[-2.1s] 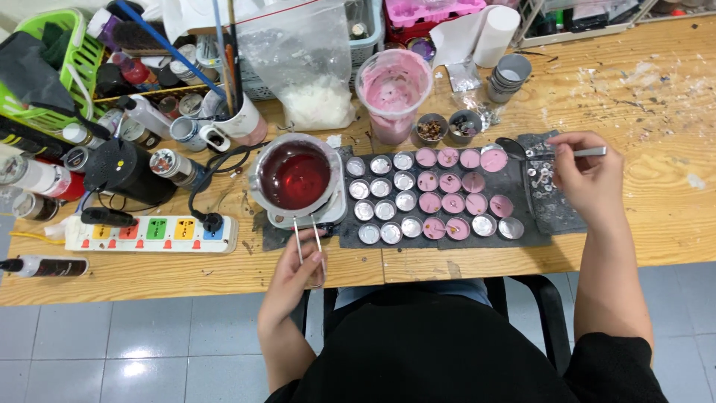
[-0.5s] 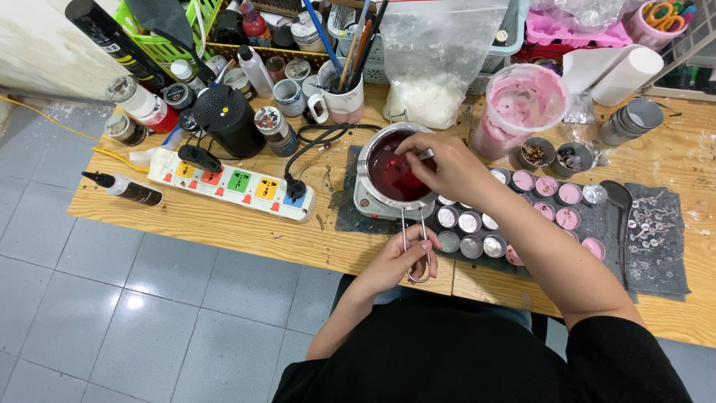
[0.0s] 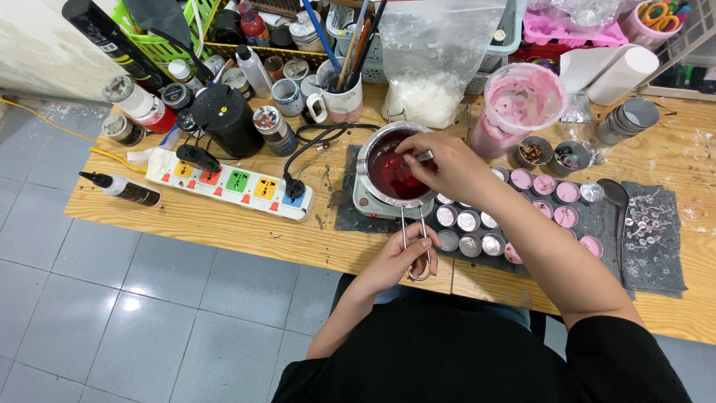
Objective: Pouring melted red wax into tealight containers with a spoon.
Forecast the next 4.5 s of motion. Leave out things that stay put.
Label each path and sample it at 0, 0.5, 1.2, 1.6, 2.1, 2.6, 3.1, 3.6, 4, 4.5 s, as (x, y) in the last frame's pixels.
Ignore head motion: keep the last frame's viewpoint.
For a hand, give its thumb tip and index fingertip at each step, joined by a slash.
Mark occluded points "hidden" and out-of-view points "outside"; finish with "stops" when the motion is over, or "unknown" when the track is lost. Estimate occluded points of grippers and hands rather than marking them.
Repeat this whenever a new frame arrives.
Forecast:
metal tweezers: (418, 158) (440, 144) (600, 173) outside (710, 258) (712, 236) (476, 166) (427, 158) (434, 160) (429, 156)
left hand: (428, 239)/(436, 246) (429, 238)/(437, 245) (427, 234)/(435, 240) (416, 226)/(428, 231) (417, 223)/(427, 230) (422, 231)/(430, 233) (426, 237)/(436, 244) stops
right hand: (410, 164)/(402, 149) (433, 140)/(425, 133) (584, 166)/(577, 155) outside (706, 248)/(705, 240) outside/(699, 225) (475, 172)/(473, 160) (421, 167)/(429, 156) (424, 171)/(431, 162) (420, 166)/(426, 155)

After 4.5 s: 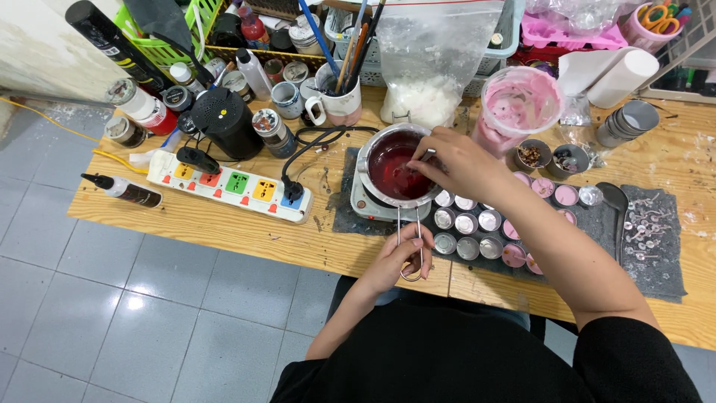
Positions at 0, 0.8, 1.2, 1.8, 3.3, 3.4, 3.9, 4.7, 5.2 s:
metal tweezers: (422, 160) (438, 156) (419, 166) (429, 157) (416, 133) (420, 130) (418, 133) (428, 132) (440, 127)
tealight tin with pink wax: (406, 177) (401, 172) (401, 176) (403, 175) (402, 168) (405, 167) (410, 175) (413, 168) (425, 165)
right hand: (413, 169)/(419, 159) (427, 163)/(431, 155) (408, 177)/(416, 168) (418, 167)/(422, 158) (409, 137)/(407, 134) (412, 135)/(410, 126) (409, 139)/(413, 131) (421, 133)/(419, 125) (433, 128)/(432, 122)

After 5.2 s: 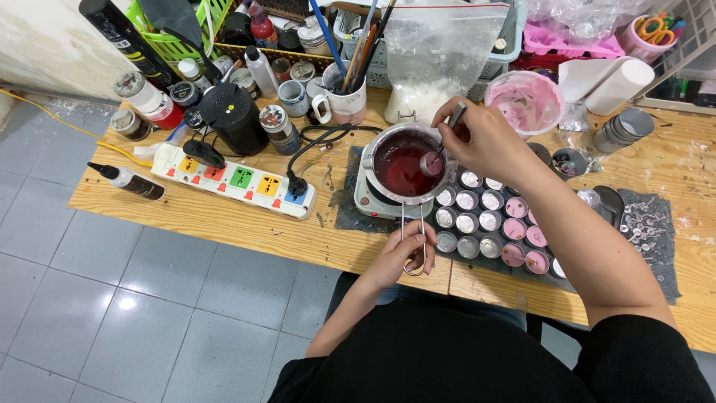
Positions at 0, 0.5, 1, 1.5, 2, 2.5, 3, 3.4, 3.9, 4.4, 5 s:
metal tweezers: (449, 128) (444, 130) (436, 136) (415, 131) (442, 144) (470, 184) (487, 189) (471, 204) (467, 214) (492, 172) (473, 210)
tealight tin with pink wax: (432, 165) (429, 168) (429, 174) (423, 180) (422, 181) (437, 171) (442, 170) (437, 181) (433, 190) (438, 168) (438, 183)
right hand: (442, 129)/(441, 123) (433, 132)/(435, 129) (428, 141)/(429, 131) (406, 138)/(408, 129) (433, 154)/(429, 144) (474, 190)/(468, 186) (481, 187)/(485, 184) (467, 211)/(470, 207) (476, 227)/(458, 221) (490, 166)/(483, 152) (477, 215)/(462, 208)

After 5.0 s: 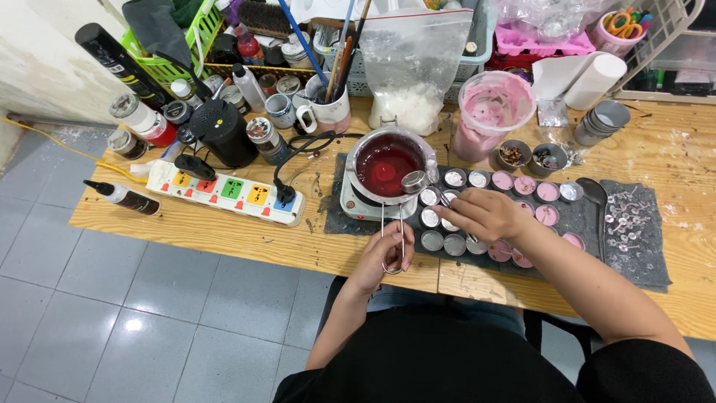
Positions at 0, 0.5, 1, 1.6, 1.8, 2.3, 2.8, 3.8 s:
metal tweezers: (447, 205) (561, 153) (639, 194) (629, 197) (641, 222) (630, 240) (640, 200) (471, 146)
tealight tin with pink wax: (414, 181) (488, 161) (577, 210) stops
tealight tin with pink wax: (573, 242) (573, 242) (573, 242) (573, 242) (573, 242) (573, 242) (554, 191) (394, 181)
right hand: (453, 210)/(436, 203) (560, 143)/(554, 135) (624, 193)/(621, 187) (619, 193)/(624, 198) (633, 215)/(637, 215) (621, 234)/(628, 225) (641, 192)/(651, 192) (468, 147)/(473, 140)

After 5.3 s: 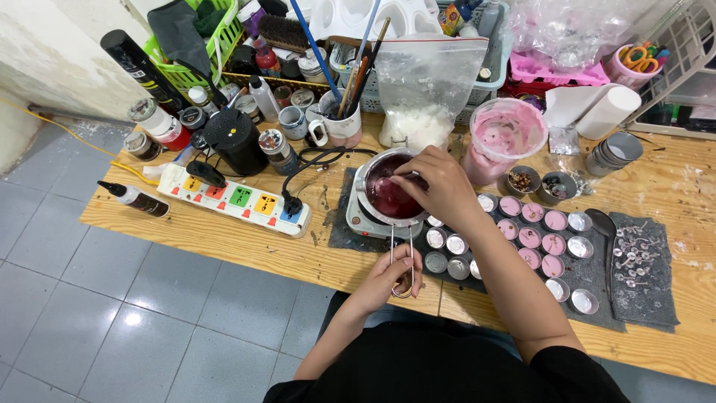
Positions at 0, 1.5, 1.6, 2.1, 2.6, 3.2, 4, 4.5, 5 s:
metal melting pot with wire handle: (396, 188) (401, 189) (402, 190) (403, 189) (402, 187) (408, 169) (409, 169) (409, 175) (406, 175)
metal tweezers: (406, 177) (418, 179) (416, 179) (421, 184) (427, 177) (427, 163) (432, 160) (425, 160) (441, 158)
tealight tin with pink wax: (386, 190) (408, 199) (407, 200) hidden hidden (414, 178) (414, 178) hidden hidden
left hand: (411, 257)/(418, 268) (413, 257)/(421, 268) (413, 258)/(420, 268) (414, 257)/(420, 268) (422, 239)/(431, 255) (447, 203)/(461, 218) (452, 206)/(466, 217) (410, 222)/(427, 236) (401, 224)/(417, 236)
right hand: (396, 183)/(401, 174) (408, 184)/(415, 176) (405, 186)/(411, 178) (409, 190)/(416, 182) (417, 187)/(418, 176) (420, 168)/(420, 160) (423, 165)/(430, 157) (417, 165)/(423, 157) (430, 162)/(438, 160)

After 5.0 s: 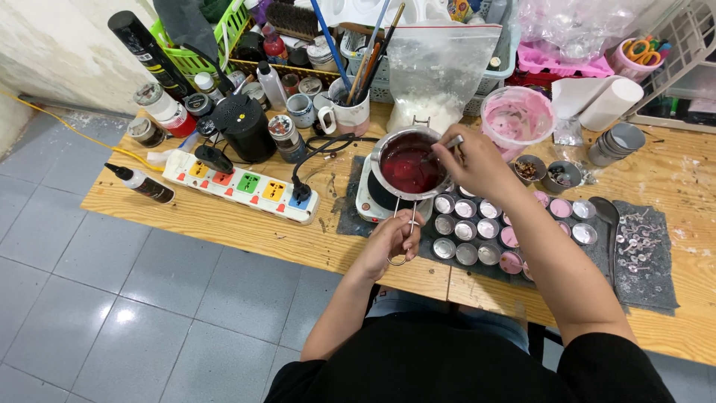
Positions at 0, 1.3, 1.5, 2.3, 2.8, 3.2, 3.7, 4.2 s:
metal tweezers: (445, 148) (461, 154) (472, 155) (449, 154) (467, 153) (472, 144) (453, 142) (455, 172)
right hand: (435, 152)/(442, 150) (455, 155)/(457, 146) (470, 153)/(471, 145) (441, 158)/(442, 144) (463, 152)/(465, 141) (471, 143)/(475, 133) (445, 148)/(445, 134) (464, 184)/(458, 176)

